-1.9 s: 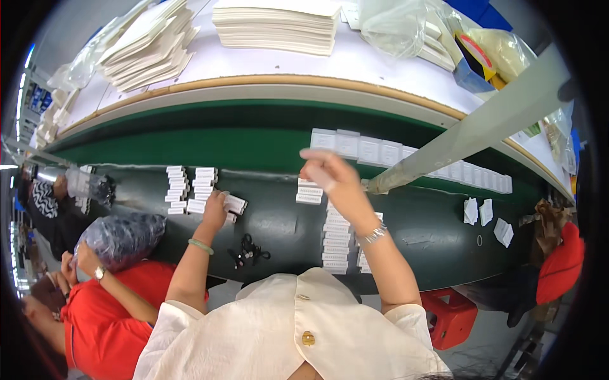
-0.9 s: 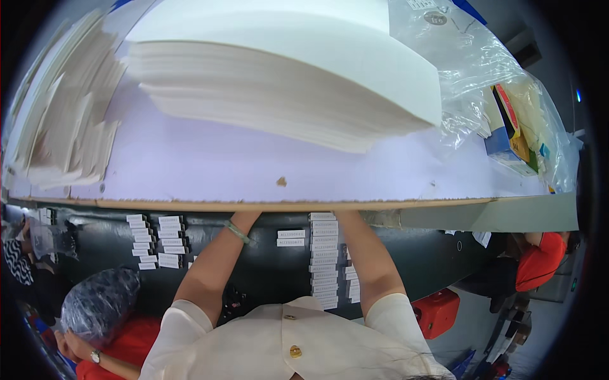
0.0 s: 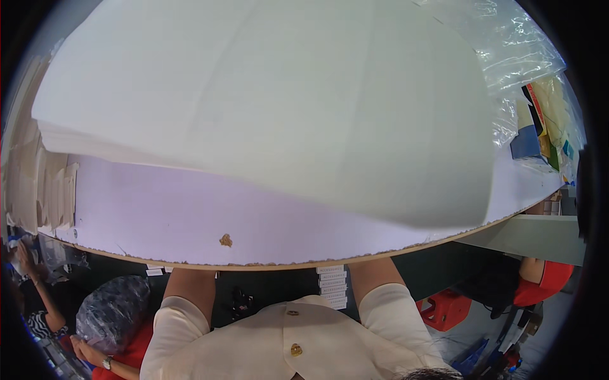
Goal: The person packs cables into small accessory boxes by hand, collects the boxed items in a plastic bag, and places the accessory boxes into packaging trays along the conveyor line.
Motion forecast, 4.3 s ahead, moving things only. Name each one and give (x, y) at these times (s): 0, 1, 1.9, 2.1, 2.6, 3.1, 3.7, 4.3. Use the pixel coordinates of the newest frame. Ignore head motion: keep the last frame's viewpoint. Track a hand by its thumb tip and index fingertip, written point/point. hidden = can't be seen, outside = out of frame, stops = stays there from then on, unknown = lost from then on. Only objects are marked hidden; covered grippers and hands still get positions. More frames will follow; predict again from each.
small white accessory box: (295, 243) (295, 243) (296, 243) (296, 243) (297, 243) (301, 202) hidden hidden
left hand: (267, 195)/(262, 186) (297, 185)/(291, 178) (234, 207)/(232, 198) (243, 210)/(241, 201) (292, 243)/(290, 228) (297, 211)/(294, 201) (301, 176)/(301, 164) (284, 220)/(285, 208)
right hand: (308, 178)/(310, 165) (341, 182)/(343, 180) (326, 190)/(330, 184) (324, 195)/(328, 189) (331, 217)/(331, 209) (332, 212)/(332, 208) (336, 197)/(337, 193) (333, 187)/(336, 179)

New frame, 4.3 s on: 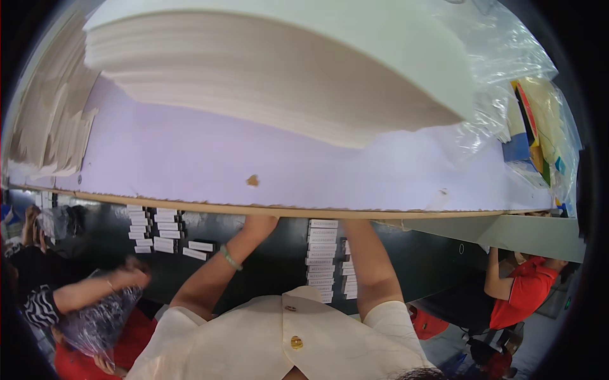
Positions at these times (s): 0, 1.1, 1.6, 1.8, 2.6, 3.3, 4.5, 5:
small white accessory box: (200, 246) (225, 226) hidden hidden hidden hidden hidden hidden
small white accessory box: hidden hidden hidden hidden hidden (326, 237) (334, 209) hidden
left hand: (279, 209)/(281, 198) (220, 224)/(219, 224) (310, 182)/(309, 175) (308, 181)/(307, 174) (301, 175)/(298, 166) (288, 235)/(290, 227) (317, 172)/(314, 172) (307, 170)/(307, 163)
right hand: (329, 183)/(332, 176) (327, 216)/(326, 215) (329, 217)/(330, 215) (331, 215)/(331, 213) (333, 191)/(338, 183) (324, 177)/(329, 167) (338, 214)/(342, 214) (340, 186)/(343, 184)

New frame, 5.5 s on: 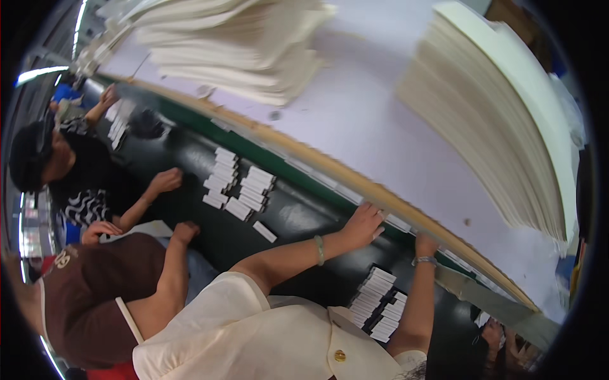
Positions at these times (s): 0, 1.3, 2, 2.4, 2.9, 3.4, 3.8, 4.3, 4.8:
long row of white accessory boxes: (371, 295) (368, 302) (318, 271) stops
short row of white accessory boxes: (389, 318) (389, 318) (389, 318) (394, 314) (366, 292) (349, 296) stops
small white accessory box: hidden (404, 291) (404, 291) (404, 291) (377, 264) (368, 240) (387, 201) hidden hidden
small white accessory box: hidden (403, 299) (403, 299) (403, 299) (375, 272) (364, 265) (388, 252) hidden hidden
left hand: (377, 232)/(383, 218) (378, 280)/(392, 266) (320, 237)/(334, 221) (385, 286)/(401, 275) (371, 264)/(377, 257) (364, 239)/(366, 237) (389, 200)/(392, 190) (366, 180)/(367, 172) (368, 181)/(369, 174)
right hand: (423, 227)/(430, 220) (349, 324)/(349, 326) (304, 301)/(303, 297) (376, 334)/(397, 332) (348, 311)/(372, 300) (372, 271)/(380, 262) (388, 260)/(393, 254) (409, 225)/(414, 215) (408, 222)/(412, 211)

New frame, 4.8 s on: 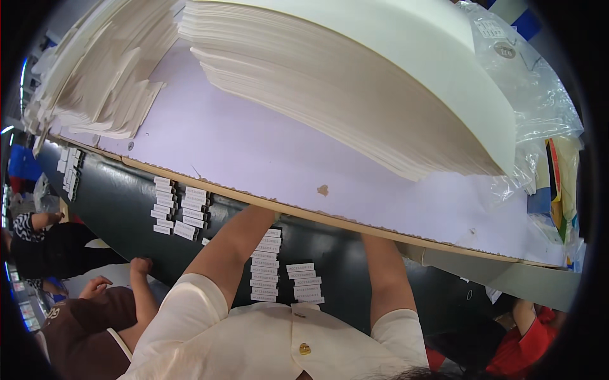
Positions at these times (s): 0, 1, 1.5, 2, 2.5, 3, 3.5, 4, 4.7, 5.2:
small white accessory box: (270, 233) (264, 229) (323, 196) hidden hidden hidden hidden hidden hidden hidden
small white accessory box: (300, 267) (308, 262) (353, 213) hidden hidden hidden hidden hidden hidden hidden
small white accessory box: hidden (267, 239) (267, 239) (267, 239) (267, 239) (267, 239) (263, 237) (328, 201) hidden hidden
small white accessory box: (302, 275) (302, 275) (302, 275) (302, 275) (302, 275) (302, 275) (315, 264) (342, 227) hidden hidden
left hand: (299, 173)/(299, 165) (260, 226)/(258, 225) (323, 192)/(318, 192) (291, 189)/(292, 185) (269, 202)/(270, 196) (296, 189)/(299, 178) (253, 235)/(253, 233) (320, 201)/(317, 200) (313, 187)/(313, 181) (308, 189)/(307, 182)
right hand: (349, 201)/(351, 190) (316, 261)/(317, 257) (355, 215)/(361, 208) (362, 213)/(367, 205) (352, 219)/(357, 209) (322, 225)/(325, 214) (318, 265)/(319, 258) (342, 231)/(349, 223) (351, 201)/(357, 194) (351, 206)/(359, 195)

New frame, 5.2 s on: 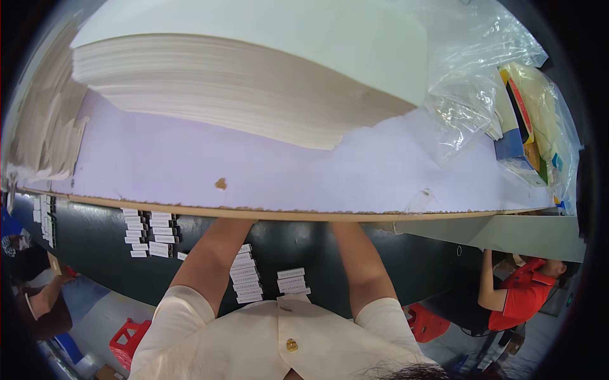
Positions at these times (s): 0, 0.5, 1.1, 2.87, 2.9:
small white accessory box: hidden (237, 245) (277, 205) hidden hidden
small white accessory box: (290, 273) (289, 270) (312, 229) hidden hidden
left hand: (268, 180)/(265, 173) (241, 235)/(239, 231) (274, 206)/(270, 206) (269, 198)/(269, 187) (266, 200)/(266, 189)
right hand: (315, 187)/(321, 175) (293, 270)/(293, 264) (314, 234)/(317, 224) (318, 172)/(325, 165) (320, 170)/(326, 164)

